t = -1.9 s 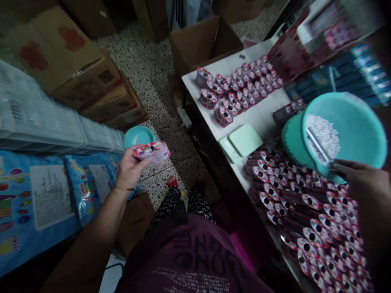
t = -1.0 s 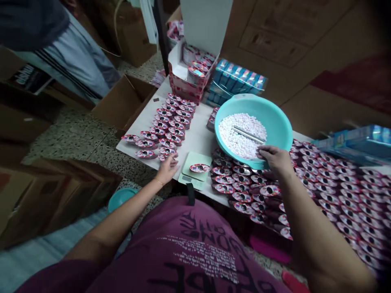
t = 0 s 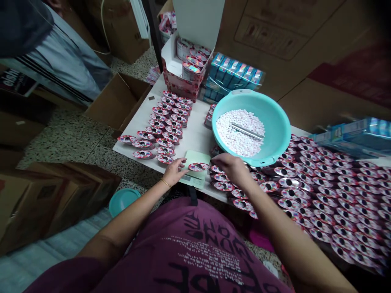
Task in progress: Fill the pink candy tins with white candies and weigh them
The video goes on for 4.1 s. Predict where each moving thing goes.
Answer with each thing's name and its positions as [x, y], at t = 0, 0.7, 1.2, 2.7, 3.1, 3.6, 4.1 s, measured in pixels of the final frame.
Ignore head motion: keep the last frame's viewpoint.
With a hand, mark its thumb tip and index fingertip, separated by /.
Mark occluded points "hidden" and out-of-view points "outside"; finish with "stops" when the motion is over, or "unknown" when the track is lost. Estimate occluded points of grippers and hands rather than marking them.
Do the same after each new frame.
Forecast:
turquoise basin of white candies: [251, 128] [251, 128] [251, 128] [252, 121] [376, 171] [379, 183] [382, 198]
left hand: [188, 171]/[187, 160] [179, 166]/[178, 157] [188, 172]/[187, 159] [222, 120]/[220, 117] [248, 140]/[245, 135] [201, 146]/[202, 139] [214, 123]/[218, 117]
right hand: [217, 163]/[212, 161] [234, 149]/[229, 146] [257, 158]/[254, 151] [270, 148]/[269, 148] [383, 212]/[386, 210] unknown

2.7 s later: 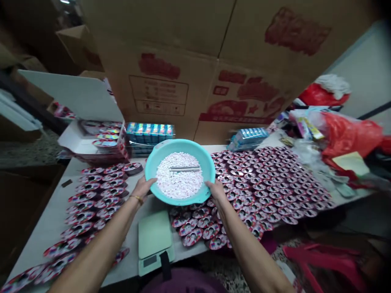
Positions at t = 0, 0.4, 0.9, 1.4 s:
turquoise basin of white candies: [180, 172] [260, 168] [265, 177] [270, 189]
left hand: [158, 180]/[157, 175] [184, 194]/[182, 185] [153, 211]/[150, 201] [156, 178]/[158, 171]
right hand: [206, 182]/[206, 181] [279, 191]/[280, 187] unknown

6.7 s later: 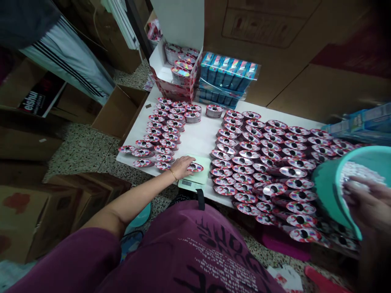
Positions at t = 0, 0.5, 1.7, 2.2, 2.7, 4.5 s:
left hand: [193, 175]/[195, 161] [185, 175]/[185, 161] [181, 173]/[180, 159] [183, 173]/[183, 159] [182, 173]/[181, 160] [190, 166]/[193, 159]
right hand: [324, 176]/[326, 171] [194, 169]/[189, 167] [241, 166]/[241, 159] [233, 176]/[230, 172] [192, 168]/[187, 163] [249, 175]/[249, 168]

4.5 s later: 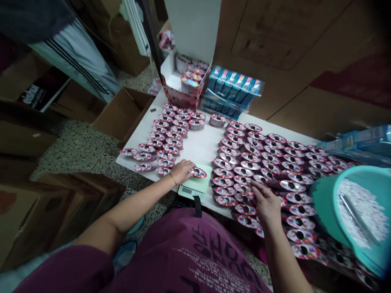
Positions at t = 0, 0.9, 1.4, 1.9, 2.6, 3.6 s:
pink candy tin: [197, 173] [194, 128] stops
pink candy tin: [218, 120] [219, 120] [201, 171] [195, 175] [195, 175] [202, 187]
left hand: [193, 173]/[196, 166] [218, 120]/[219, 122] [198, 173]/[199, 172] [178, 169]/[178, 161] [185, 179]/[187, 166] [206, 189]/[204, 183]
right hand: [253, 187]/[252, 180] [278, 226]/[274, 217] [256, 201]/[251, 194] [225, 204]/[222, 200] [218, 197]/[217, 194] [210, 177]/[206, 177]

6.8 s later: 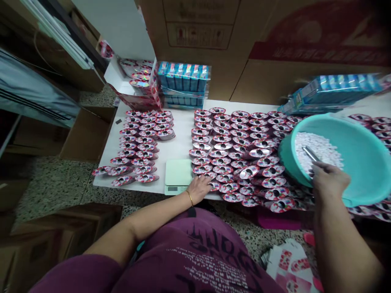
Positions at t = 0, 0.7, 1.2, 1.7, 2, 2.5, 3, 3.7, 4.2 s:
pink candy tin: [211, 187] [177, 175] [176, 175] [176, 175] [177, 175] [183, 186] [182, 178] [175, 176] [175, 176]
left hand: [209, 190]/[208, 191] [174, 182]/[176, 173] [168, 184]/[165, 166] [174, 185]/[172, 168] [175, 183]/[173, 172] [183, 180]/[182, 185] [176, 183]/[178, 175] [154, 166]/[158, 167] [161, 165]/[160, 168]

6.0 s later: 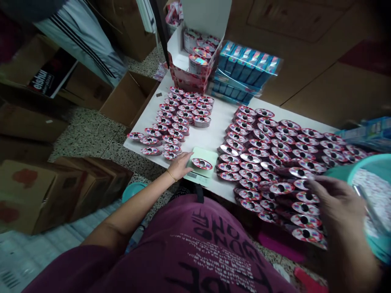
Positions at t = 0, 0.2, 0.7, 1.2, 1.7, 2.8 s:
pink candy tin: [202, 164] [202, 164] [205, 159] [203, 131] [197, 126] [197, 126]
pink candy tin: [229, 177] [229, 177] [229, 177] [229, 177] [231, 175] [204, 161]
left hand: [192, 169]/[194, 154] [196, 170]/[199, 154] [204, 163]/[205, 157] [200, 133]/[202, 128] [229, 180]/[230, 180] [185, 160]/[187, 153]

